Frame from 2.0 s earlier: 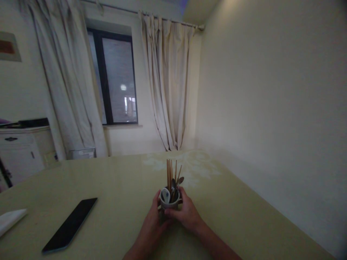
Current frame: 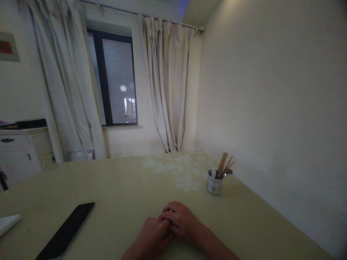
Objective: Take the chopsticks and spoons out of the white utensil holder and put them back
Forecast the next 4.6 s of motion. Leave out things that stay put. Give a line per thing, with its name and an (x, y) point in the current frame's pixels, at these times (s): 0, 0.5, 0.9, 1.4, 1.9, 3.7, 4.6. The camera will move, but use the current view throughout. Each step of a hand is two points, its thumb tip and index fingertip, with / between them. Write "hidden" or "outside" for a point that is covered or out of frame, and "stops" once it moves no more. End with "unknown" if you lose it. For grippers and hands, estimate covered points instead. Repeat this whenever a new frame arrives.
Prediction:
white utensil holder: (215, 184) (215, 184) (214, 183) (198, 185) (161, 230) hidden (164, 231)
bunch of wooden chopsticks: (223, 165) (223, 165) (223, 165) (203, 165) (157, 195) (145, 187) (142, 189)
white ceramic spoon: (213, 173) (213, 173) (213, 173) (195, 177) (158, 220) hidden (159, 220)
left hand: (167, 232)/(169, 228) (167, 223)/(170, 226) (167, 224)/(169, 227) (168, 216)/(167, 214) (150, 178)/(156, 175) (149, 194)/(148, 195) (149, 198)/(149, 197)
right hand: (165, 225)/(159, 220) (180, 197)/(181, 195) (211, 178)/(224, 180) (195, 186)/(201, 180) (168, 244)/(162, 211) unknown

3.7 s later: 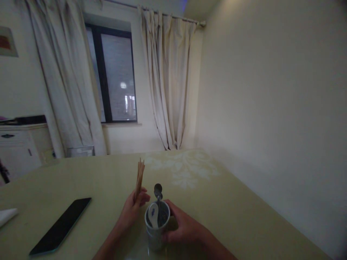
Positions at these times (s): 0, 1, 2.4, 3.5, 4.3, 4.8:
white utensil holder: hidden (157, 227) (159, 228) (168, 239) stops
bunch of wooden chopsticks: (139, 183) (136, 186) (135, 206) stops
white ceramic spoon: hidden (153, 216) (156, 215) (166, 226) stops
metal spoon: hidden (155, 199) (159, 200) (187, 186) (147, 188) (138, 194)

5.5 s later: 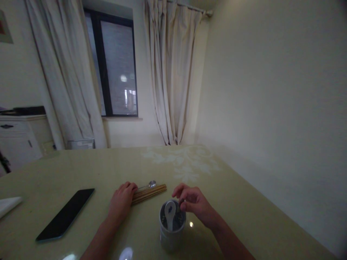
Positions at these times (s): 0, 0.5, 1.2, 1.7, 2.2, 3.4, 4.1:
white ceramic spoon: (170, 214) (170, 214) (170, 214) (170, 214) (171, 214) (170, 189) (133, 188)
metal spoon: (179, 209) (189, 178) (161, 189) (143, 182) (140, 189) hidden (140, 192)
left hand: (134, 188)/(137, 191) (138, 190)/(140, 193) (149, 192)/(154, 185) (136, 185)/(139, 186) (132, 191)/(136, 191) (153, 189)/(156, 184) (125, 186)/(126, 188)
right hand: (180, 206)/(182, 206) (206, 173)/(203, 175) (178, 183)/(172, 178) (175, 189)/(172, 186) (169, 203)/(171, 200) (180, 181)/(182, 185) (179, 182)/(178, 186)

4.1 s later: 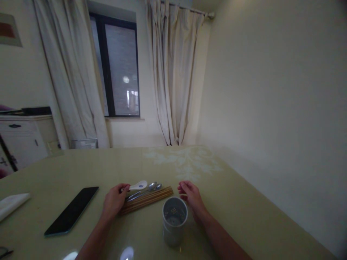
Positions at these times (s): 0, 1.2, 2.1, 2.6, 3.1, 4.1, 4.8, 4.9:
white utensil holder: (175, 222) (159, 193) (160, 195) (169, 211) (172, 219) (173, 222) stops
bunch of wooden chopsticks: (146, 200) (146, 200) (146, 200) (153, 202) (160, 195) stops
white ceramic spoon: (136, 187) (126, 189) (126, 189) (151, 186) stops
dark wooden chopstick: hidden hidden hidden hidden hidden (166, 201) (192, 184) (186, 191)
left hand: (128, 185)/(129, 188) (145, 191)/(147, 182) (143, 192)/(145, 181) (149, 198)/(151, 185) (152, 198)/(153, 189) (163, 205)/(164, 205) (151, 204)/(152, 206) (152, 206)/(153, 207)
right hand: (180, 182)/(180, 186) (155, 201)/(161, 176) (156, 210)/(161, 187) (173, 238)/(164, 195) (179, 251)/(164, 202) (172, 198)/(168, 200) (202, 174)/(197, 172) (194, 179)/(189, 177)

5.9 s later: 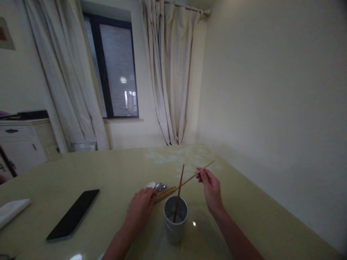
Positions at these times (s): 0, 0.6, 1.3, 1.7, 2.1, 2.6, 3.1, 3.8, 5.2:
wooden chopstick: (191, 178) (184, 192) (181, 192) (181, 192) hidden hidden hidden hidden hidden
wooden chopstick: hidden hidden (191, 179) (199, 180) (179, 194) hidden hidden hidden hidden
wooden chopstick: hidden hidden hidden hidden (160, 195) (184, 179) (199, 183) (181, 192) (181, 192)
wooden chopstick: hidden hidden hidden hidden hidden hidden hidden (169, 191) (187, 192)
left hand: (156, 196)/(158, 198) (155, 200)/(157, 203) (153, 193)/(156, 194) (151, 202)/(152, 203) (155, 198)/(155, 201) (157, 193)/(159, 195) (152, 201)/(153, 203) (169, 199)/(170, 201) (169, 197)/(171, 198)
right hand: (200, 170)/(196, 170) (188, 182)/(184, 178) (201, 170)/(197, 170) (207, 170)/(202, 166) (187, 179)/(185, 181) (197, 172)/(195, 172) (207, 170)/(205, 164) (181, 184)/(180, 189) (182, 183)/(181, 188)

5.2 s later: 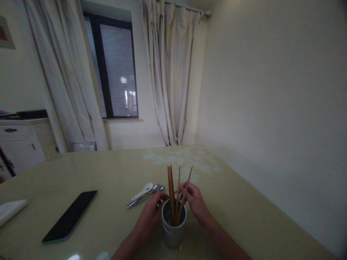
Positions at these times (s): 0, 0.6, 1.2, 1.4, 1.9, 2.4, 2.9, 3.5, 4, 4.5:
white utensil holder: (174, 225) (174, 225) (174, 225) (174, 225) (174, 225) (177, 219) stops
metal spoon: (152, 194) (154, 192) (156, 200) (159, 199) (179, 192) (207, 188) (176, 195) stops
metal spoon: (144, 196) (144, 196) (144, 196) (144, 196) (144, 196) (144, 196) (144, 196) (158, 203) (199, 176) (208, 178)
wooden chopstick: (178, 195) (178, 195) (178, 195) (178, 195) (178, 195) (179, 191) (175, 178) stops
wooden chopstick: (168, 196) (199, 189) (188, 195) (188, 195) (188, 195) (190, 191) (185, 190) stops
left hand: (167, 200)/(169, 200) (146, 200)/(150, 197) (149, 203)/(153, 204) (155, 202)/(158, 204) (163, 196)/(165, 195) (180, 237)/(180, 202) (159, 216)/(162, 204) (153, 204)/(153, 207) (154, 196)/(159, 193) (146, 202)/(155, 198)
right hand: (180, 185)/(179, 190) (210, 173)/(206, 170) (185, 183)/(183, 194) (175, 190)/(174, 192) (187, 180)/(186, 183) (219, 170)/(219, 170) (198, 177)/(196, 179) (181, 185)/(180, 189) (212, 169)/(211, 170) (224, 170)/(221, 169)

